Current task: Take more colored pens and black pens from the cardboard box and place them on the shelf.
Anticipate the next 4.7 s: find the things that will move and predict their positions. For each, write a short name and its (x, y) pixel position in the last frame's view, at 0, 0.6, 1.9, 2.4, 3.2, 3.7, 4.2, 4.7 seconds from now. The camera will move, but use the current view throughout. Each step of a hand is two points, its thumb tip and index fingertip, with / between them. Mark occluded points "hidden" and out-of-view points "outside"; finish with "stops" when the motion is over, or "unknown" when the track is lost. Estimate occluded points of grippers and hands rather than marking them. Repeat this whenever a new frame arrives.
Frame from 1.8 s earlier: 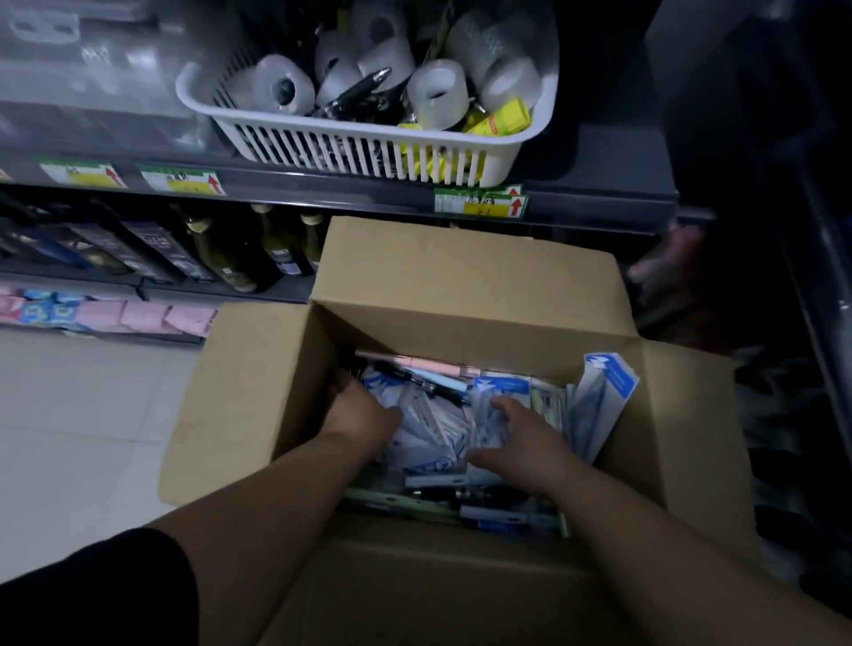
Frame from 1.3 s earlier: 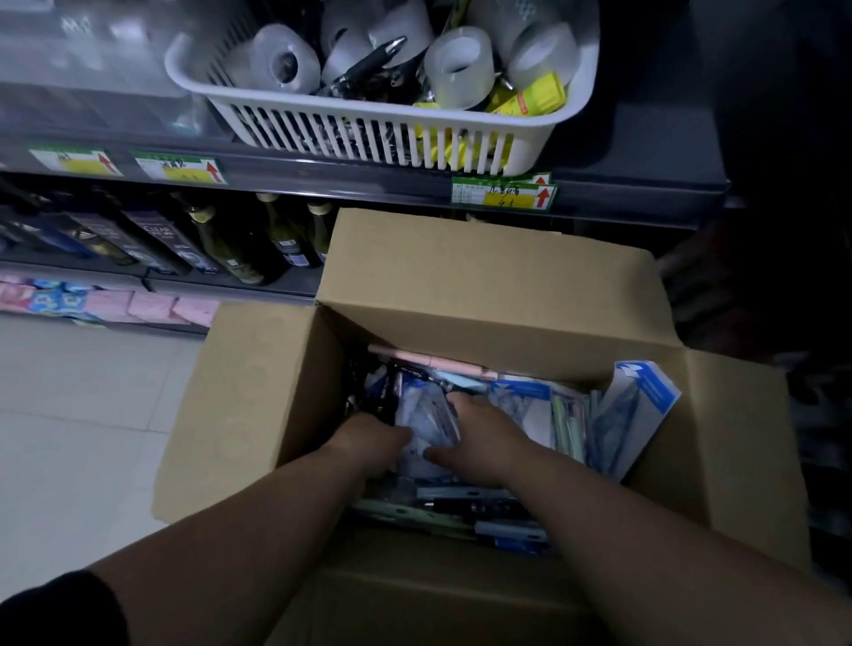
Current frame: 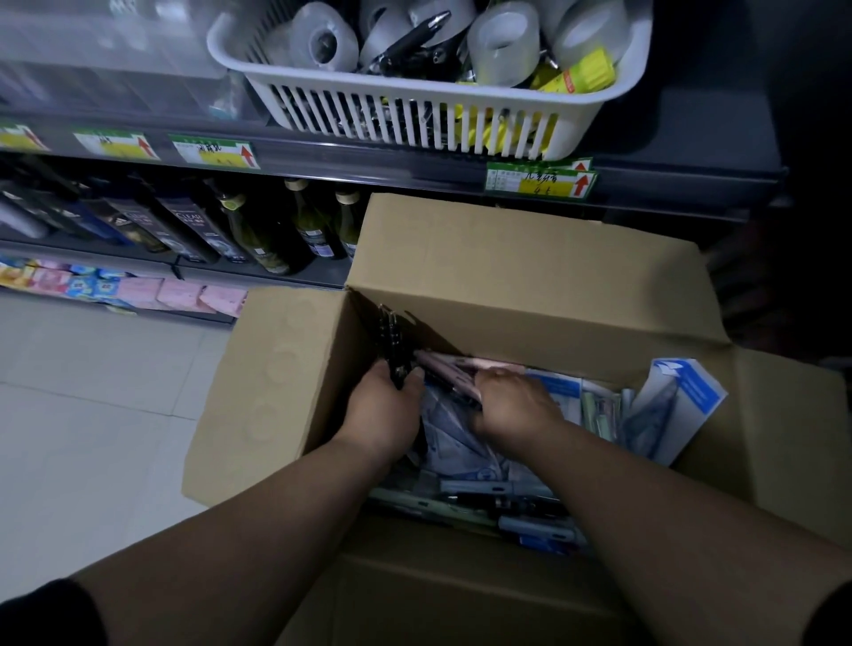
bunch of black pens: (395, 352) (425, 410) outside hidden hidden hidden hidden hidden
pink and blue pens: (450, 374) (448, 372) outside hidden hidden hidden hidden hidden
left hand: (414, 361)/(394, 355) (461, 352)/(452, 369) outside unknown
right hand: (472, 406)/(476, 389) (461, 428)/(446, 351) outside unknown

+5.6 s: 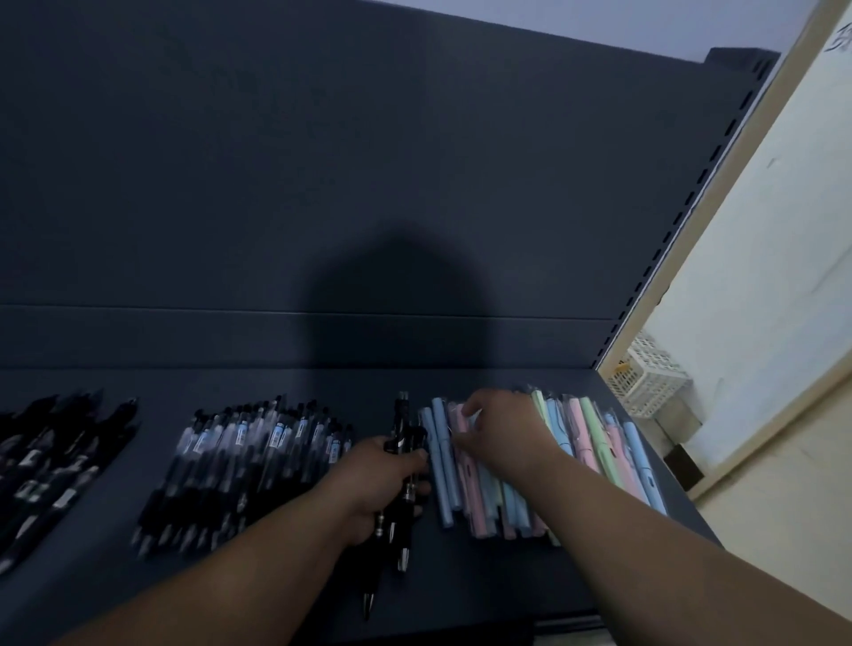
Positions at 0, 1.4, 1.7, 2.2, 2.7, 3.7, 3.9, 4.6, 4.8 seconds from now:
bunch of black pens: (397, 490) outside outside outside outside outside outside outside outside
left hand: (428, 451)/(425, 452) (28, 538)/(71, 523) outside outside outside outside outside outside outside
right hand: (454, 433)/(465, 407) (16, 454)/(29, 460) outside (31, 405)/(44, 415) (55, 415)/(105, 396) outside (15, 557)/outside (11, 466)/(6, 442) outside/(35, 399)

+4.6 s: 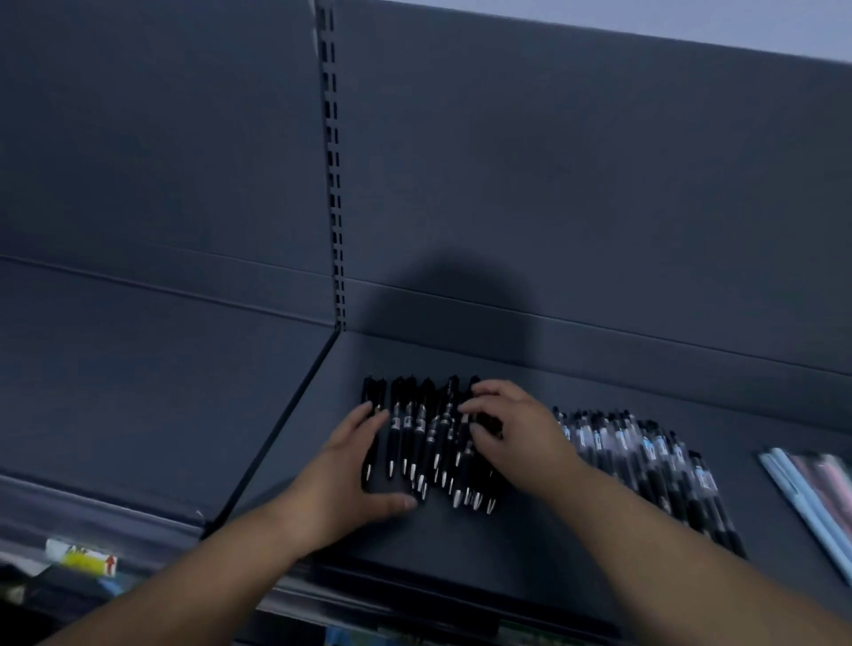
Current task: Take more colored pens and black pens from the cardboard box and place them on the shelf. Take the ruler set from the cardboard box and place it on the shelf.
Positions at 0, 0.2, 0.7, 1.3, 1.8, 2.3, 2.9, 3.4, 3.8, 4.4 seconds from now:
bunch of black pens: (429, 440) (435, 439) (465, 435) (462, 448) (377, 512) hidden hidden hidden hidden hidden
left hand: (417, 501)/(387, 401) (443, 526)/(410, 402) (477, 506)/(411, 400) (390, 432)/(367, 406) outside unknown
right hand: (470, 424)/(457, 403) (444, 444)/(455, 372) (453, 442)/(450, 370) (424, 414)/(425, 372) outside outside outside outside outside outside

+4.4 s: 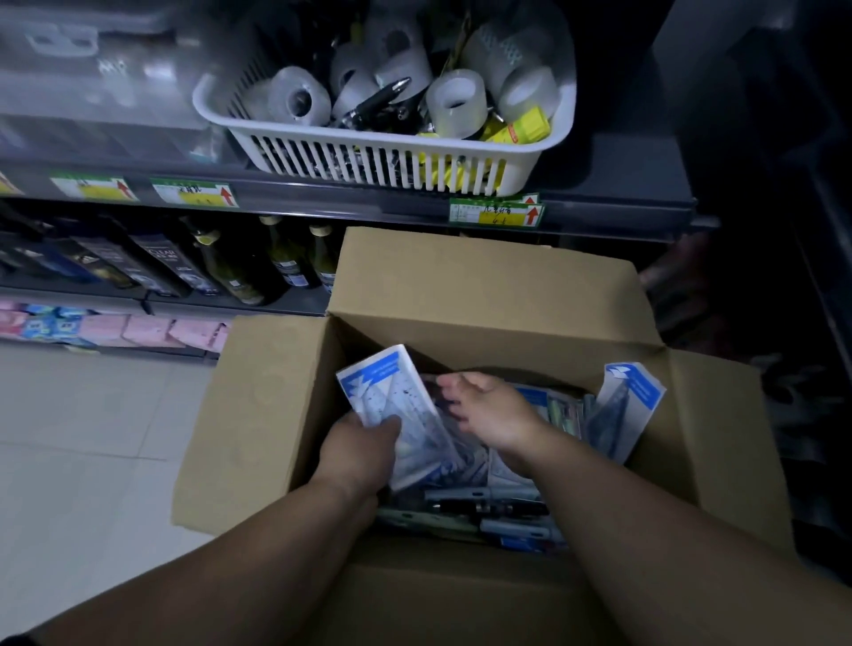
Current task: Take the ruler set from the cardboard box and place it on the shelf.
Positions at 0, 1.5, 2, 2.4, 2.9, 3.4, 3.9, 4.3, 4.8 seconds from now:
stack of blue-and-white ruler set packets: (403, 417) (685, 426) outside hidden outside outside outside outside outside
left hand: (396, 418)/(394, 414) (706, 379)/(657, 375) unknown
right hand: (449, 378)/(429, 387) outside unknown

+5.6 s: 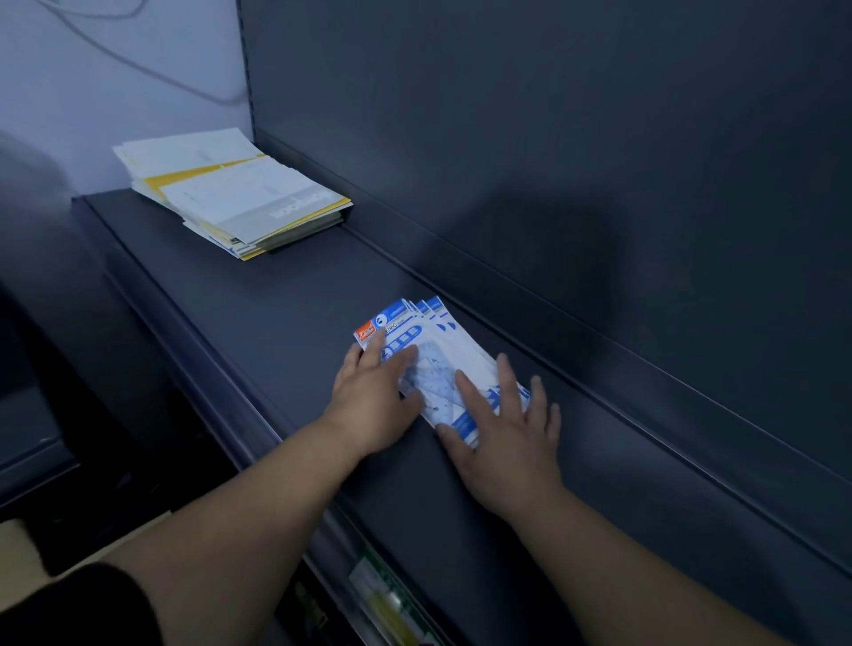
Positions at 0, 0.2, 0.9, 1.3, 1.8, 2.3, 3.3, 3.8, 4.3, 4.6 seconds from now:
stack of blue-and-white ruler set packets: (439, 369) (433, 367) (443, 357) stops
left hand: (419, 388)/(412, 337) (401, 380)/(389, 339) (402, 402)/(409, 366) outside/(154, 572) outside outside outside outside outside outside
right hand: (440, 421)/(463, 365) (419, 412)/(449, 349) (428, 392)/(456, 338) (261, 560)/(265, 490) outside outside outside outside outside outside

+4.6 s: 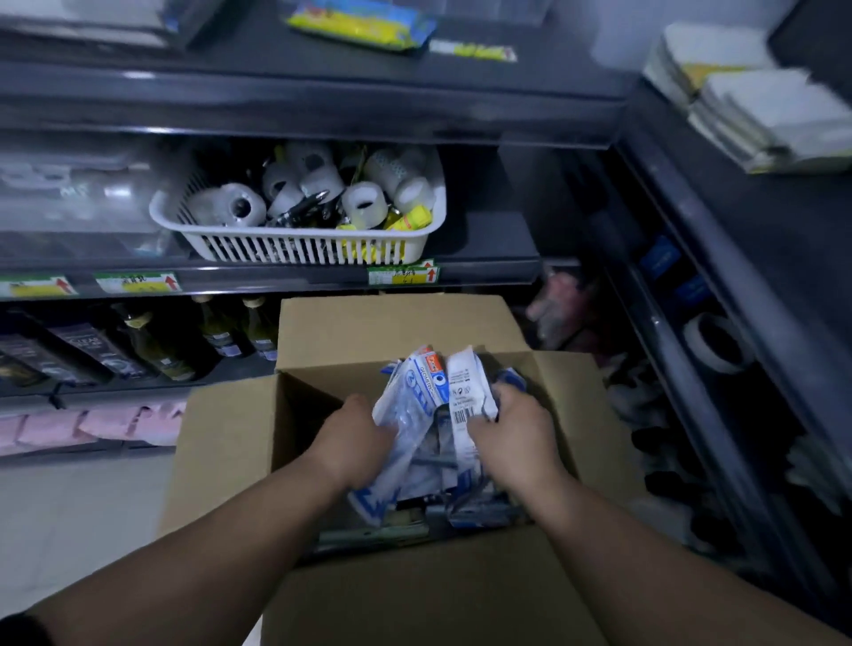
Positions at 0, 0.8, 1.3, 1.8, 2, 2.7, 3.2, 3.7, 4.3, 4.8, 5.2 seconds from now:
stack of blue-and-white ruler set packets: (433, 426) outside outside outside outside outside outside outside outside outside outside
left hand: (392, 418)/(372, 418) outside outside outside outside outside outside outside outside outside outside
right hand: (480, 415)/(472, 406) outside outside outside outside outside outside outside outside outside outside

